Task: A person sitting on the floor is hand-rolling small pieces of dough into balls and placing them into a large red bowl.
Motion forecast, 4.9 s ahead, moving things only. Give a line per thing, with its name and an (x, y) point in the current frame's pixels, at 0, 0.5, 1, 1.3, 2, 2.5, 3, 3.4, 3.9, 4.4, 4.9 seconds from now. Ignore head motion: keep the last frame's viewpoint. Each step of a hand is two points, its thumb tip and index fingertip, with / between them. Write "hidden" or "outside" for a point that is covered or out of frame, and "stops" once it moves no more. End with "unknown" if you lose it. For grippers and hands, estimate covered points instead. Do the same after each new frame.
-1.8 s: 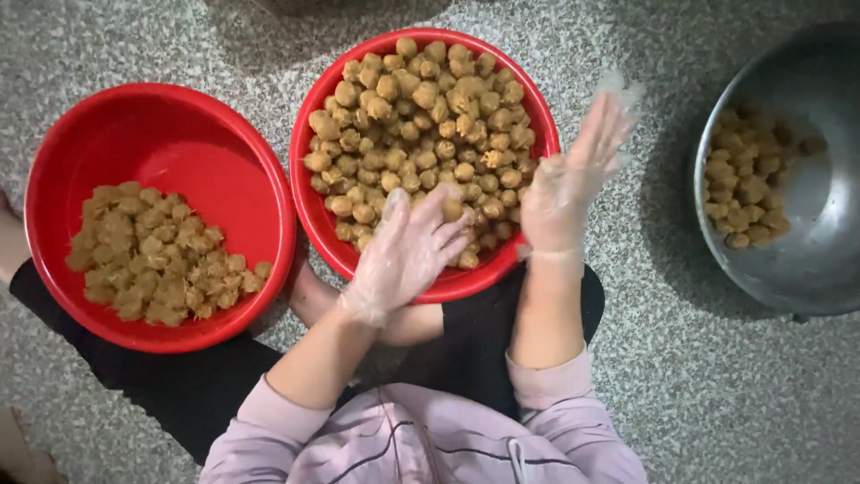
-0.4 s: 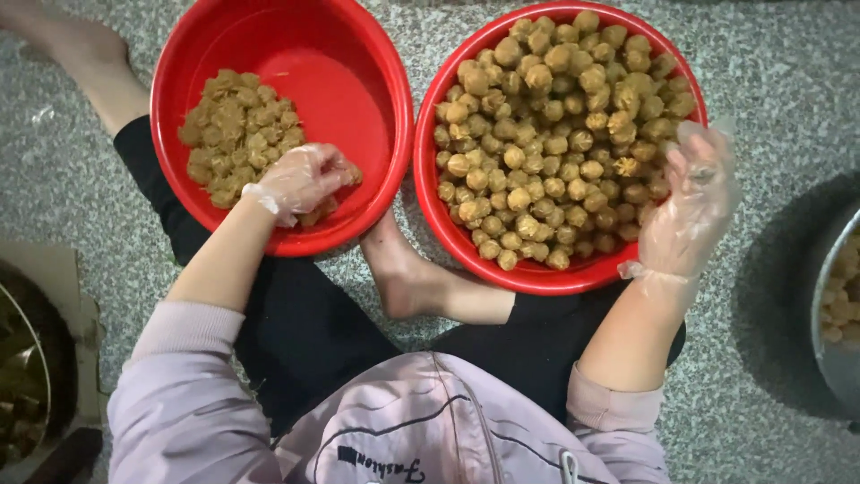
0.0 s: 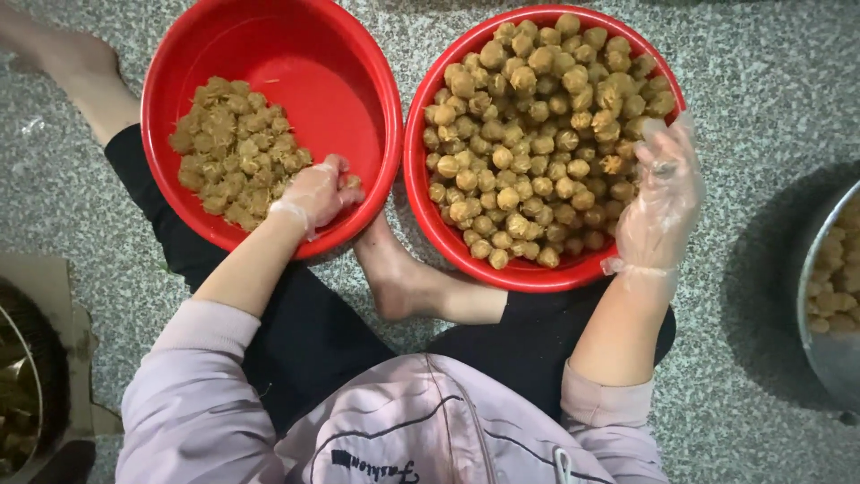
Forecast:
small brown dough ball: (351, 184) (412, 194) hidden hidden hidden hidden hidden hidden hidden hidden hidden
small brown dough ball: hidden hidden (388, 183) (388, 183) (388, 183) (394, 189) (400, 196) (405, 201) (470, 200) (543, 200) (623, 199)
left hand: (356, 194)/(343, 172) (372, 174)/(409, 159) (407, 185)/(427, 177) (429, 199)/(477, 185) (471, 166)/(500, 147) (437, 139)/(472, 140) (357, 189)/(355, 187) (383, 210)/(413, 172) (462, 179)/(507, 172) (447, 159)/(495, 130) (539, 167)/(580, 169)
right hand: (647, 155)/(652, 141) (511, 197)/(536, 122) (425, 278)/(459, 163) (423, 248)/(485, 140) (416, 277)/(448, 188) (670, 148)/(761, 132) (656, 164)/(702, 119) (545, 208)/(559, 128) (455, 226)/(496, 138) (383, 265)/(403, 165) (607, 176)/(725, 101)

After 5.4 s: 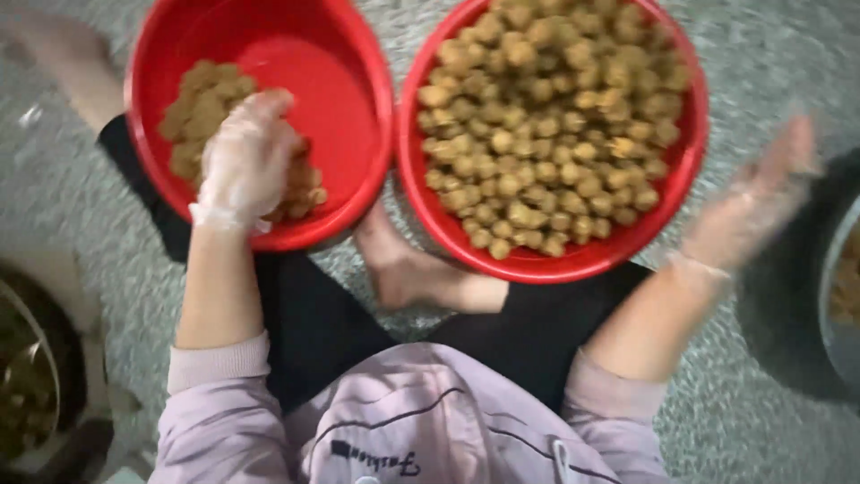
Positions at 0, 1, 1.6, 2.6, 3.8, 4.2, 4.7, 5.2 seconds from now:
red plastic basin with rough dough pieces: (261, 110) (258, 121) (258, 130) (259, 144) stops
left hand: (285, 138)/(285, 108) (287, 258)/(266, 247) (332, 255)/(305, 246) (365, 195)/(347, 158) (373, 196)/(373, 161) (322, 149)/(329, 122) (516, 224)/(532, 164) (439, 212)/(502, 131)
right hand: (781, 170)/(797, 120) (740, 140)/(763, 107) (742, 132)/(751, 102) (702, 139)/(708, 116) (648, 130)/(644, 97) (633, 154)/(631, 115) (439, 232)/(504, 123) (405, 242)/(445, 114)

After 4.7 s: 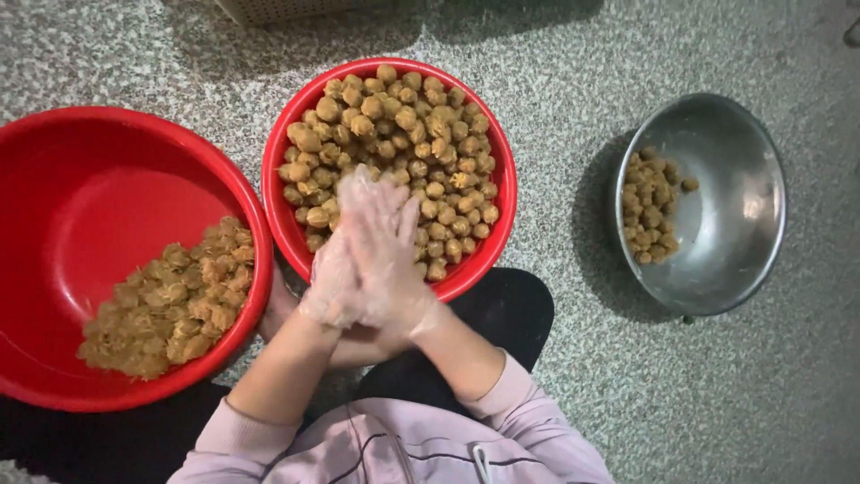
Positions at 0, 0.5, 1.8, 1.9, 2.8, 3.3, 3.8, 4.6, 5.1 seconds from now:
left hand: (388, 266)/(388, 214) (313, 272)/(352, 191) (180, 220)/(170, 193) (211, 222)/(207, 215) (217, 244)/(212, 249) (184, 213)/(181, 216) (214, 253)/(218, 226) (328, 247)/(394, 263) (270, 216)/(335, 197)
right hand: (315, 288)/(348, 185) (285, 307)/(296, 186) (470, 174)/(489, 135) (452, 185)/(476, 141) (440, 187)/(462, 147) (466, 182)/(466, 149) (421, 201)/(416, 158) (269, 325)/(273, 222) (273, 325)/(275, 238)

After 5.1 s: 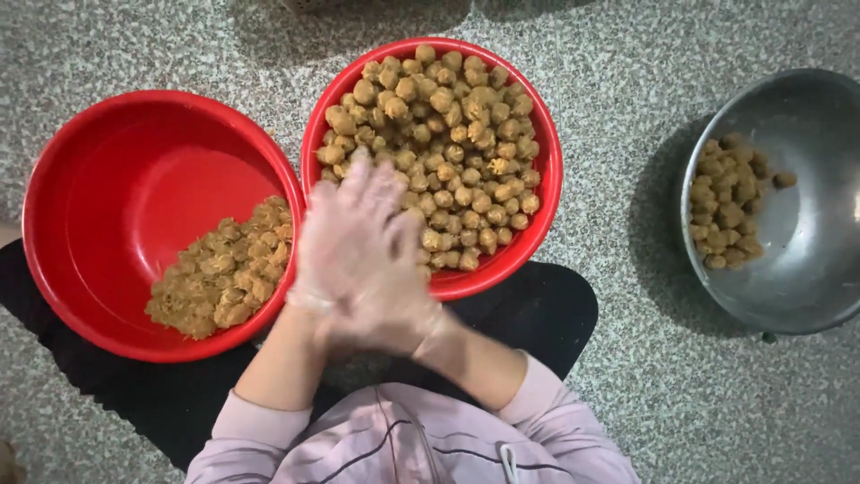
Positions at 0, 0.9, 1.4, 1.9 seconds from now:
left hand: (317, 189)/(382, 171) (379, 199)/(417, 186) (161, 162)/(201, 137) (227, 270)/(228, 246)
right hand: (314, 300)/(318, 213) (535, 167)/(589, 108) (579, 157)/(587, 119) (519, 146)/(510, 144)

